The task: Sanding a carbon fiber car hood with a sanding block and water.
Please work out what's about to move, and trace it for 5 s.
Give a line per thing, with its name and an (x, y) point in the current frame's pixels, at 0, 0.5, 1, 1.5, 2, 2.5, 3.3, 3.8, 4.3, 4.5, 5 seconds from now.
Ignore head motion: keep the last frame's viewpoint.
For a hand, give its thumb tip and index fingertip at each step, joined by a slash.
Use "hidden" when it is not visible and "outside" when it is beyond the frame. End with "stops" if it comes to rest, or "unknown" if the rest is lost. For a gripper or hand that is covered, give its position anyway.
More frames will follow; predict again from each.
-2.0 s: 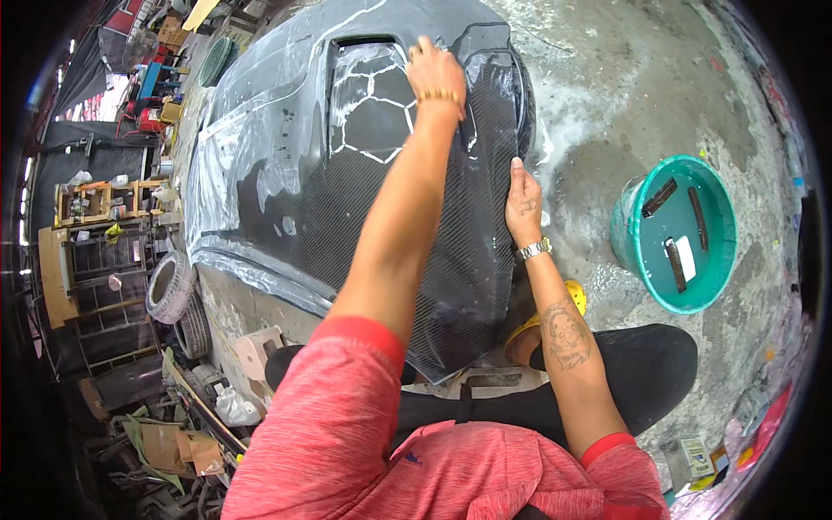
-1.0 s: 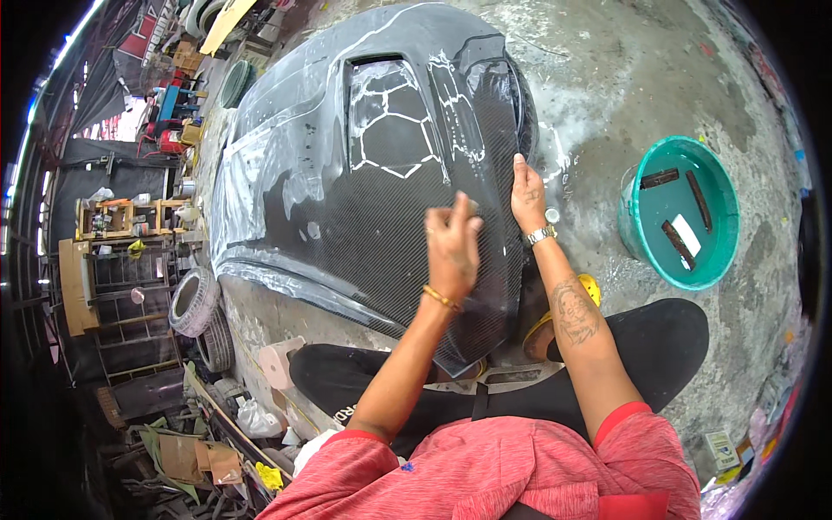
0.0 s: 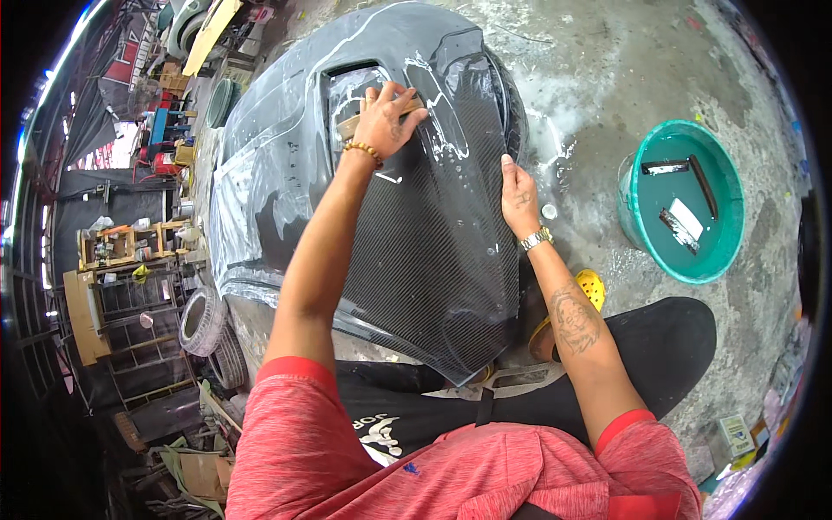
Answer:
wooden sanding block: (370, 117) (348, 104) (340, 100) (353, 109) (390, 167) (390, 191) (381, 191) (355, 141) (406, 226) (454, 284) (475, 295)
dark sandpaper sheet: (406, 104) hidden hidden hidden hidden (429, 169) (425, 170) (395, 117) (417, 219) (451, 266) (471, 277)
left hand: (410, 110)/(412, 93) (396, 89)/(398, 86) (392, 84)/(393, 82) (402, 92)/(401, 86) (434, 148)/(434, 136) (441, 171)/(443, 163) (440, 169)/(438, 157) (417, 130)/(420, 122) (418, 212)/(425, 206) (421, 227)/(460, 231) (440, 248)/(476, 236)
right hand: (503, 156)/(505, 183) (501, 160)/(500, 185) (505, 168)/(505, 193) (510, 170)/(509, 197) (520, 166)/(521, 193) (522, 157)/(520, 182) (518, 151)/(523, 183) (512, 150)/(517, 182) (514, 148)/(519, 172) (524, 130)/(538, 118) (488, 241)/(481, 229)

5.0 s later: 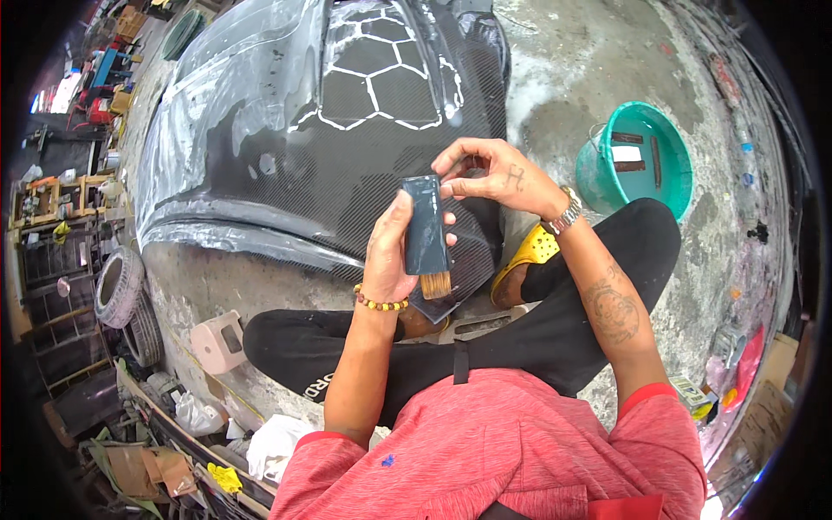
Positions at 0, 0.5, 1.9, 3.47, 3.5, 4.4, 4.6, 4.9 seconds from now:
wooden sanding block: (428, 243) (412, 248) (405, 234) (320, 93) (319, 81) (310, 51) (327, 134) (330, 87)
dark sandpaper sheet: (424, 225) (407, 179) (397, 199) (360, 86) (360, 72) (354, 41) (374, 123) (376, 71)
left hand: (395, 191)/(432, 184) (370, 201)/(412, 190) (374, 191)/(396, 170) (360, 96)/(371, 81) (358, 83)/(368, 70) (358, 57)/(366, 46) (374, 129)/(387, 109) (377, 88)/(382, 72)
right hand: (446, 188)/(438, 177) (429, 158)/(440, 152) (425, 181)/(411, 155) (413, 205)/(426, 146) (411, 204)/(425, 145) (423, 203)/(428, 141) (431, 207)/(436, 145) (432, 199)/(437, 138)

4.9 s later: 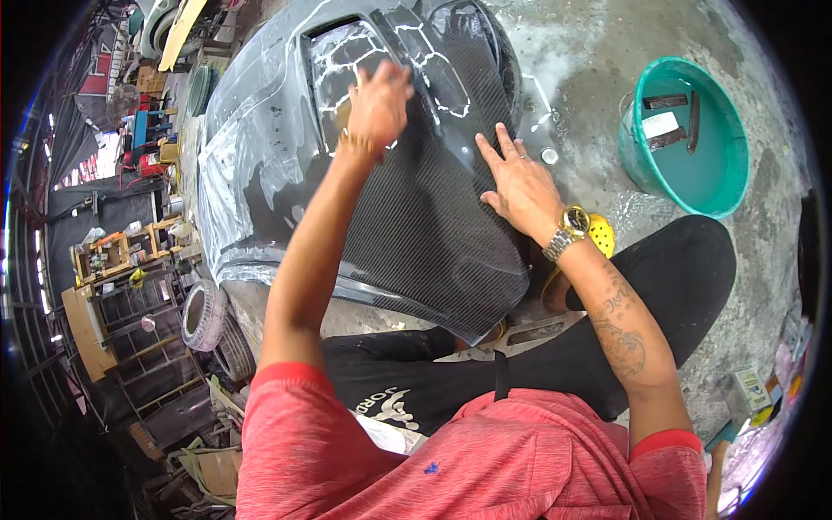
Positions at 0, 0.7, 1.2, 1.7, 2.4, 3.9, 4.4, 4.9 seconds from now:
wooden sanding block: (364, 104) (371, 118) (445, 214) (463, 187) (490, 175) (456, 124) (410, 137) (407, 133)
dark sandpaper sheet: (404, 78) (416, 97) (453, 197) hidden hidden hidden (449, 117) (454, 124)
left hand: (410, 95)/(411, 78) (426, 115)/(431, 96) (468, 197)/(456, 169) (492, 158)/(479, 131) (509, 140)/(490, 118) (473, 99)/(454, 87) (459, 126)/(460, 107) (462, 121)/(463, 101)
right hand: (490, 197)/(482, 134) (499, 192)/(488, 128) (511, 193)/(499, 126) (532, 188)/(524, 116) (534, 127)/(554, 84) (524, 121)/(560, 86) (501, 120)/(540, 85) (503, 117)/(542, 81)

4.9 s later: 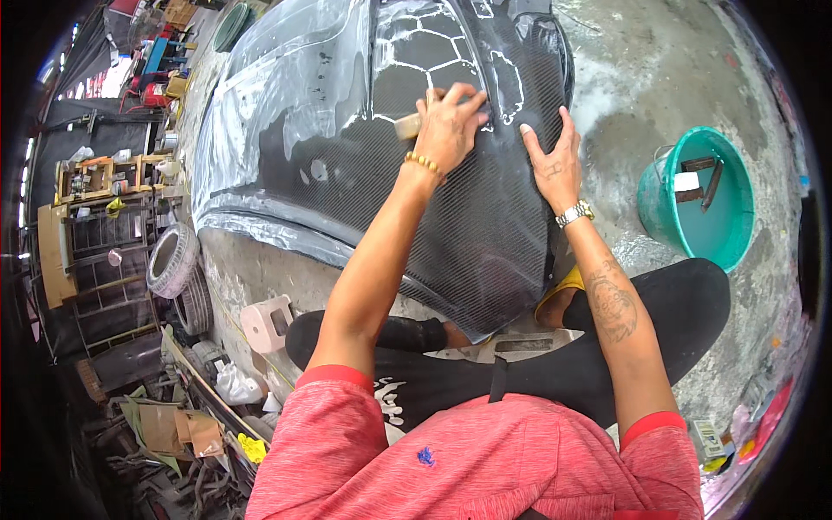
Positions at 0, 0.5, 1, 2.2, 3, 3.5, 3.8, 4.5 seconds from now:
wooden sanding block: (426, 121) (434, 146) (435, 139) (438, 168) (432, 167) (397, 99) (419, 133) (386, 54)
dark sandpaper sheet: (474, 124) (478, 133) (480, 128) (486, 172) hidden hidden hidden hidden
left hand: (483, 123)/(490, 105) (489, 142)/(496, 121) (485, 130)/(496, 111) (481, 166)/(493, 139) (473, 150)/(473, 126) (442, 83)/(438, 63) (452, 123)/(461, 100) (421, 47)/(421, 35)
right hand: (523, 131)/(568, 108) (532, 145)/(576, 121) (537, 160)/(580, 134) (530, 166)/(573, 140) (523, 129)/(556, 126) (510, 143)/(541, 149) (526, 163)/(553, 177) (515, 162)/(540, 177)

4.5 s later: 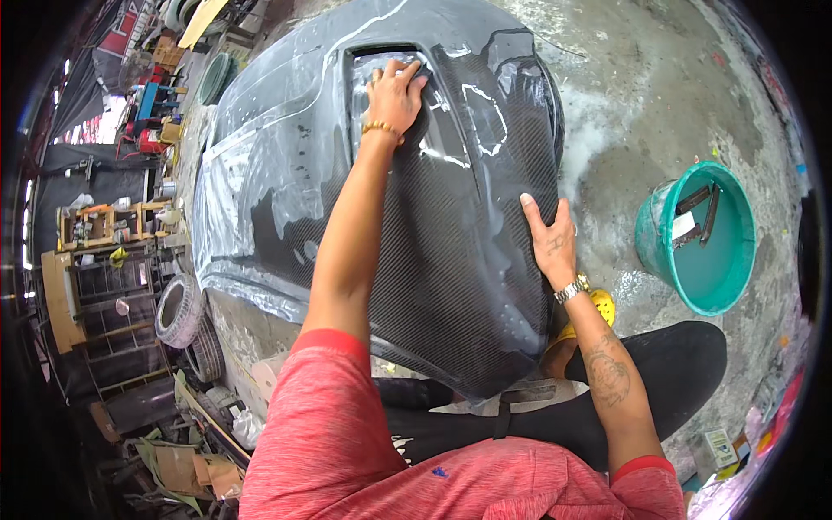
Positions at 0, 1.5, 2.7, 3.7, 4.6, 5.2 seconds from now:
wooden sanding block: (393, 94) (421, 181) (386, 132) (392, 91) (471, 209) (532, 235)
dark sandpaper sheet: hidden hidden (393, 112) (422, 67) (476, 191) (538, 207)
left hand: (428, 86)/(426, 72) (453, 164)/(456, 135) (400, 125)/(386, 111) (438, 78)/(440, 62) (485, 202)/(483, 186) (540, 199)/(548, 207)
right hand: (527, 201)/(552, 212) (548, 204)/(571, 213) (547, 198)/(571, 203) (539, 205)/(571, 204) (553, 153)/(578, 131) (644, 213)/(650, 220)

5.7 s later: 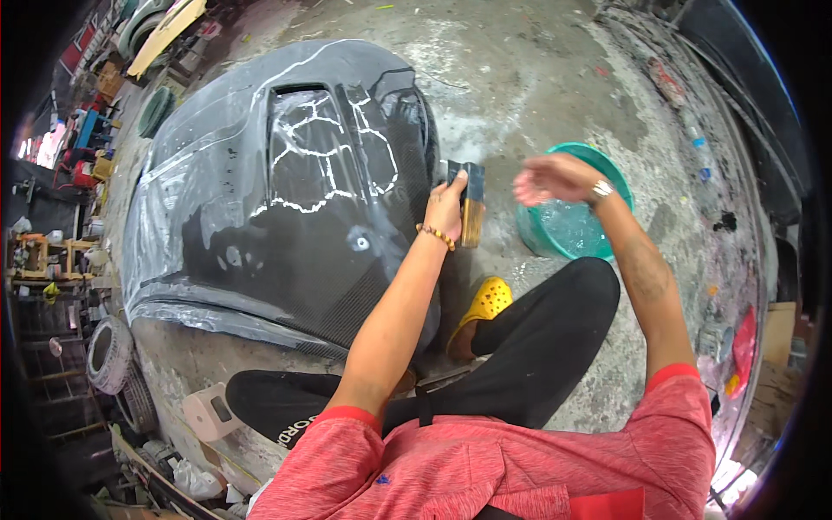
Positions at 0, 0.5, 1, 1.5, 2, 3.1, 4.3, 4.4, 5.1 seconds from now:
wooden sanding block: (472, 208) (458, 206) (395, 241) (379, 217) (385, 230) (347, 173) (421, 210) (431, 205) (497, 194)
dark sandpaper sheet: (463, 181) (454, 174) (404, 202) (391, 205) (378, 213) (357, 164) (413, 228) (423, 224) (502, 202)
left hand: (460, 170)/(469, 182) (457, 173)/(465, 172) (408, 212)/(408, 212) (358, 194)/(371, 183) (352, 201)/(376, 184) (355, 181)/(354, 156) (377, 224)/(361, 196) (331, 205)/(318, 184) (262, 175)/(243, 166)
right hand: (524, 166)/(517, 187) (463, 168)/(467, 159) (417, 187)/(427, 187) (388, 171)/(398, 182) (383, 183)/(394, 174) (395, 239)/(395, 268) (406, 216)/(441, 191) (418, 210)/(446, 185) (480, 199)/(494, 188)

